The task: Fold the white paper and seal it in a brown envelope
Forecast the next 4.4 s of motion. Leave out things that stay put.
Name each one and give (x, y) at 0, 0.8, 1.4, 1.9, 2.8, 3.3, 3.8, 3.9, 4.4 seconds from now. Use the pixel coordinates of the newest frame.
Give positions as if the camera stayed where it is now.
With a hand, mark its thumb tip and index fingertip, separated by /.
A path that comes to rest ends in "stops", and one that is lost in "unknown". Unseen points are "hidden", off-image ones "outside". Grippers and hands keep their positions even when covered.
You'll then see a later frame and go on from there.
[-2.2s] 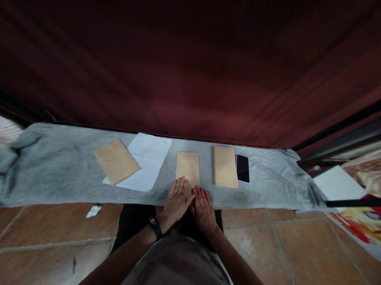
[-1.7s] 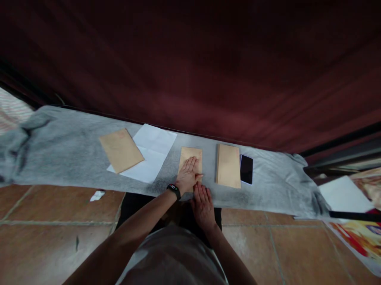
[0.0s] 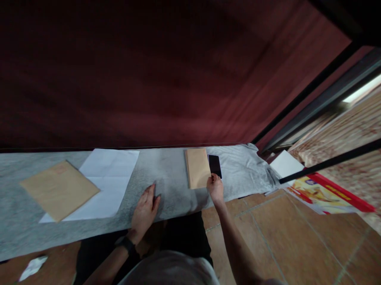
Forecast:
white sheet of paper: (102, 182) (97, 181) (145, 194) (150, 187) (147, 182) (143, 197) (141, 195) (141, 196) (138, 192)
left hand: (159, 199)/(155, 186) (112, 201)/(118, 194) (148, 199)/(144, 192) (135, 179)/(131, 183) (132, 193)/(128, 189) (125, 197)/(134, 187) (147, 178)/(146, 167) (138, 177)/(137, 166) (119, 236)/(130, 212)
right hand: (211, 178)/(209, 175) (172, 201)/(166, 195) (169, 189)/(170, 185) (167, 174)/(169, 172) (173, 186)/(167, 180) (172, 210)/(161, 200) (165, 222)/(157, 205) (165, 223)/(157, 205) (173, 211)/(158, 201)

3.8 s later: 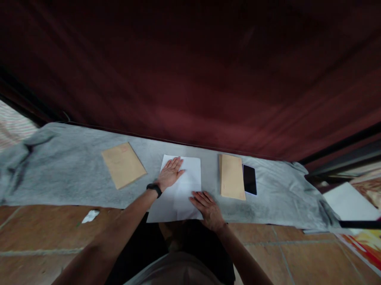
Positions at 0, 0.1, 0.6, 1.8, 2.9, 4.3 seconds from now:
white sheet of paper: (179, 186) (179, 187) (178, 182) (184, 179) stops
left hand: (183, 171)/(184, 161) (177, 168)/(176, 158) (157, 216)/(169, 198) (156, 206)/(173, 197) (167, 198)/(163, 182) (164, 192)/(164, 191)
right hand: (194, 219)/(190, 199) (194, 220)/(190, 200) (202, 211)/(190, 196) (199, 178)/(200, 170) (198, 198)/(203, 185) (205, 190)/(203, 187)

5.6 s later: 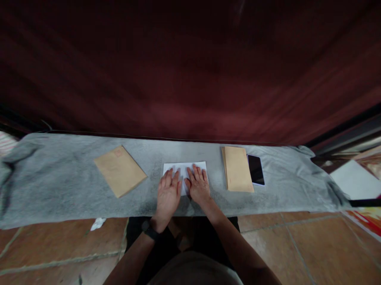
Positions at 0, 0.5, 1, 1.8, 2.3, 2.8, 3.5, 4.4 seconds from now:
white sheet of paper: (185, 178) (186, 178) (185, 178) (185, 179) (185, 179) (186, 179) (196, 169) (191, 183)
left hand: (179, 183)/(178, 173) (183, 179)/(177, 167) (181, 179)/(178, 167) (173, 182)/(166, 171) (183, 194)/(176, 180) unknown
right hand: (187, 181)/(188, 169) (195, 174)/(197, 164) (185, 174)/(186, 164) (198, 175)/(203, 165) (199, 175)/(204, 165) (185, 198)/(188, 184) (205, 177)/(196, 170) (196, 194)/(197, 181)

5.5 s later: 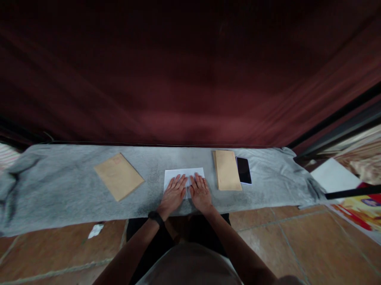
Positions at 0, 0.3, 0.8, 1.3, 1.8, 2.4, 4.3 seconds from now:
white sheet of paper: (185, 183) (185, 183) (184, 184) (184, 183) (185, 183) (185, 184) (183, 170)
left hand: (185, 189)/(187, 178) (186, 206)/(187, 195) (186, 208)/(191, 197) (183, 199)/(188, 189) (187, 183)/(187, 173) (179, 187)/(174, 174) (187, 178)/(182, 168)
right hand: (191, 188)/(191, 177) (187, 190)/(184, 184) (185, 180)/(182, 172) (190, 204)/(186, 193) (189, 204)/(185, 195) (191, 198)/(189, 189) (194, 168)/(186, 167)

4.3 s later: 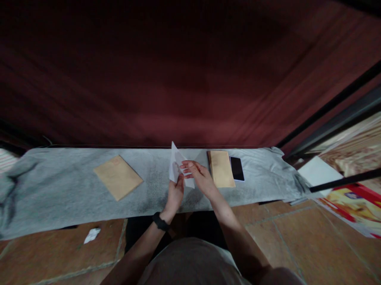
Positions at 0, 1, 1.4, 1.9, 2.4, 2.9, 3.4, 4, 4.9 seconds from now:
white sheet of paper: (180, 168) (182, 181) (182, 180) (182, 182) (181, 182) (182, 186) (182, 180) (182, 178) (181, 176)
left hand: (184, 175)/(179, 166) (175, 185)/(169, 175) (174, 183)/(169, 173) (189, 184)/(191, 176) (164, 201)/(173, 190) (165, 204)/(175, 197) (170, 192)/(172, 192) (169, 188)/(170, 188) (169, 180)/(167, 182)
right hand: (190, 165)/(183, 164) (196, 190)/(198, 189) (201, 196)/(195, 187) (194, 201)/(188, 192) (194, 201)/(188, 193) (196, 203)/(189, 198) (194, 191)/(192, 189) (194, 185)/(193, 186) (193, 176)/(194, 175)

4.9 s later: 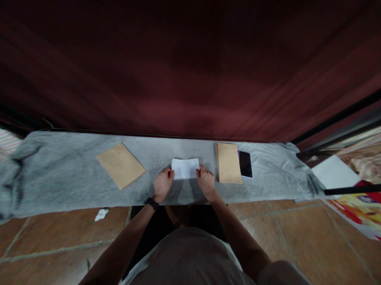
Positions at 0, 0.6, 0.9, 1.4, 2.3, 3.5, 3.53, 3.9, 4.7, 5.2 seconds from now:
white sheet of paper: (185, 169) (185, 169) (185, 169) (185, 169) (186, 169) (187, 164) (187, 165) (186, 170) (184, 177) (184, 178)
left hand: (172, 172)/(171, 174) (173, 172)/(171, 173) (175, 171)/(175, 167) (183, 174)/(180, 163) (180, 175)/(176, 164) (182, 176)/(186, 172) (183, 176)/(186, 172) (189, 183)/(188, 181) (187, 184)/(187, 172) (181, 183)/(178, 172)
right hand: (197, 170)/(199, 168) (184, 176)/(187, 164) (184, 176)/(188, 165) (189, 174)/(191, 164) (191, 174)/(196, 163) (201, 171)/(199, 167) (200, 172)/(197, 168) (198, 174)/(196, 174) (190, 177)/(188, 170) (196, 186)/(196, 177)

